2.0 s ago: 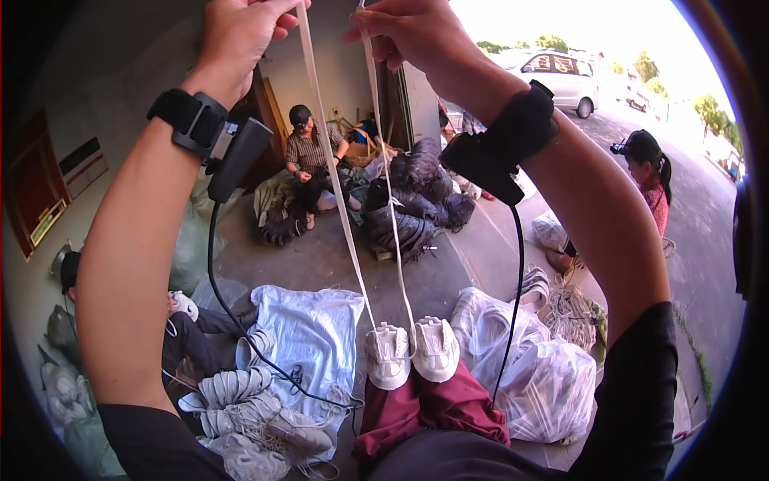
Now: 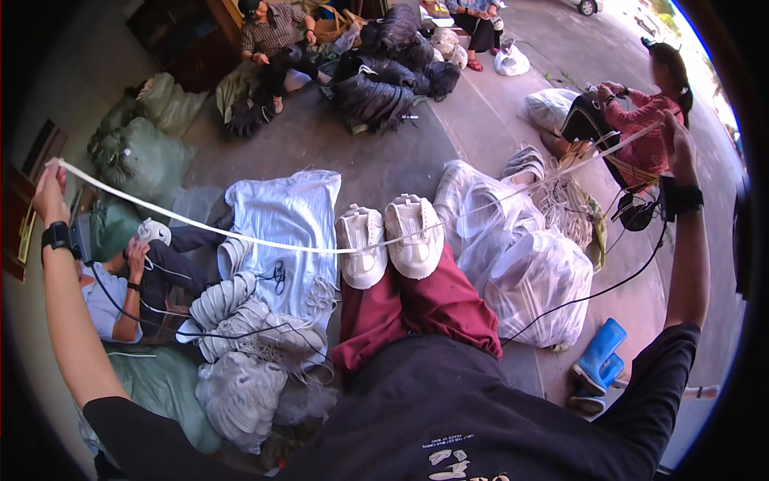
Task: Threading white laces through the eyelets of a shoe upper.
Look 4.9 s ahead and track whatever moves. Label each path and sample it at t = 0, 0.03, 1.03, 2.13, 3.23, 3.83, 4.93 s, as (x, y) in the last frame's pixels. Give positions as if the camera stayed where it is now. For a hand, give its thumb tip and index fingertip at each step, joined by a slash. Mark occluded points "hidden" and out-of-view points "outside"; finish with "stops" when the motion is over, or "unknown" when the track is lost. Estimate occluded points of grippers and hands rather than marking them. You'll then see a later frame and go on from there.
white shoelace: (361, 249) (354, 252) (328, 448) (345, 295) (320, 277) (311, 348) (298, 338)
right hand: (674, 116)/(667, 111) (671, 101)/(663, 95) unknown

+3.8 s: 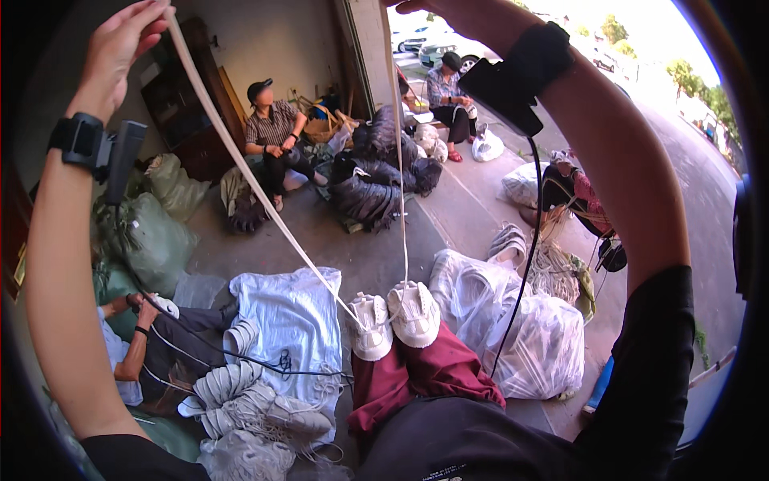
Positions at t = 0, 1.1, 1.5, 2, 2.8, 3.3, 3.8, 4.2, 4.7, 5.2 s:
white shoelace: (370, 327) (371, 306) (362, 328) (362, 316) (363, 318) (362, 288) (344, 175) (346, 158) (336, 156) (352, 130)
left hand: outside outside (73, 167)/(74, 167) (72, 270)/(74, 274) (68, 199)/(68, 198) outside unknown
right hand: outside outside (532, 11)/(526, 12) (569, 100)/(565, 94) (503, 40)/(501, 47) outside outside unknown

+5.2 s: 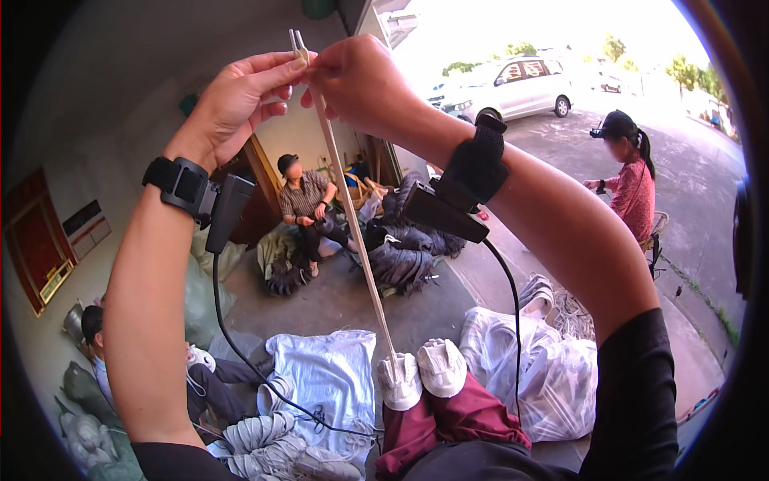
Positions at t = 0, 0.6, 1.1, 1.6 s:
right hand: (313, 84)/(315, 84) (313, 69)/(313, 93) (311, 70)/(312, 87) (308, 85)/(310, 105)

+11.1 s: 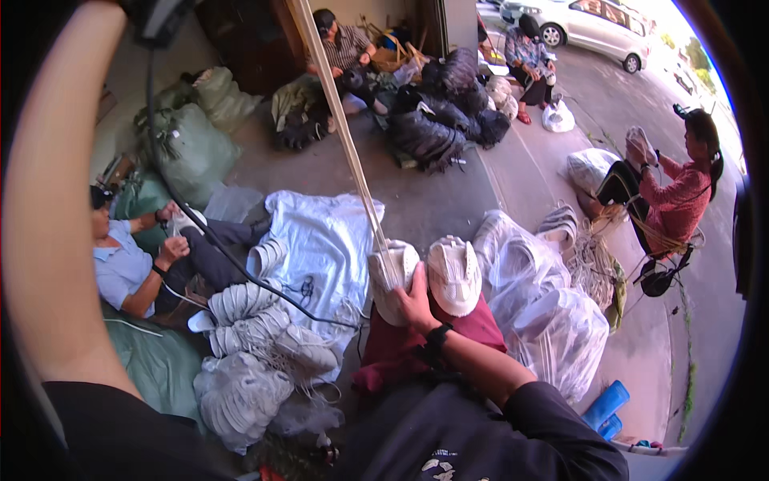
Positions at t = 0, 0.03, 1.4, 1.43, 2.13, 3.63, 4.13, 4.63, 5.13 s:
white shoelace: (352, 152) (352, 152) (318, 22) (321, 27) (393, 252) (388, 261) (382, 244) (399, 246) (479, 256)
white shoe upper: (392, 280) (394, 279) (398, 284) (397, 284) (392, 276) (391, 266) (391, 266) (391, 266) (404, 262)
right hand: (397, 279)/(422, 253) (398, 280)/(424, 256) (409, 302)/(438, 272) (407, 299)/(436, 268) (424, 278)/(431, 247) (455, 226)/(451, 232) (642, 189)/(628, 176) (676, 222)/(671, 213) (670, 222)/(666, 218)

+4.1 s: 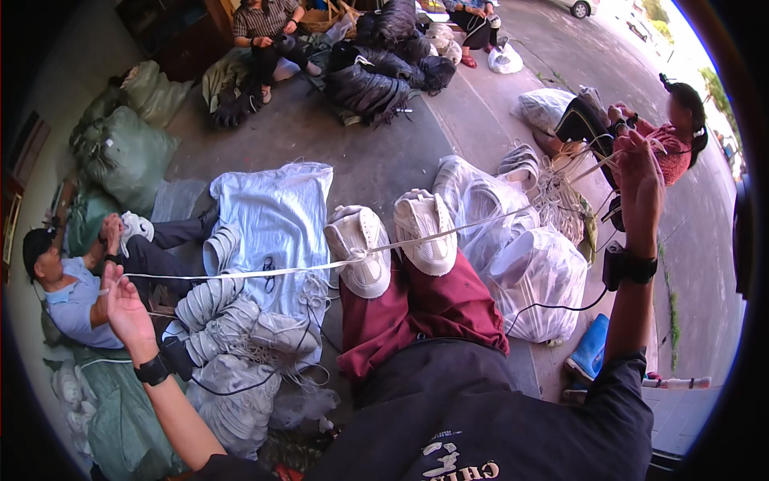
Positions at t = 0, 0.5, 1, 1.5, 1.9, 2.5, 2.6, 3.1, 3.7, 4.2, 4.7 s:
white shoelace: (361, 256) (382, 247) (466, 226) (486, 217) (515, 211) (508, 209) (502, 209) (439, 211) (427, 210) (443, 190) (451, 166)
white shoe upper: (359, 250) (359, 250) (374, 241) (379, 235) (381, 230) (389, 221) (388, 218) (377, 216) (366, 217) (361, 211) (362, 209)
left hand: (114, 278)/(112, 262) (124, 285)/(122, 270) (378, 239)/(382, 230) (403, 239)/(403, 239) (407, 235)/(406, 236) (419, 222)/(416, 221) (419, 221)/(416, 221) (411, 220)/(409, 220) (393, 221)/(393, 217) (387, 212)/(387, 207) (385, 209)/(387, 204)
right hand: (651, 145)/(634, 129) (669, 173)/(664, 164) (661, 172)/(656, 167) (658, 171)/(653, 165) (658, 171)/(654, 166) (614, 159)/(607, 158) (584, 157)/(577, 157) (469, 181)/(468, 169) (455, 176)/(454, 169) (535, 121)/(526, 123) (646, 105)/(640, 98)

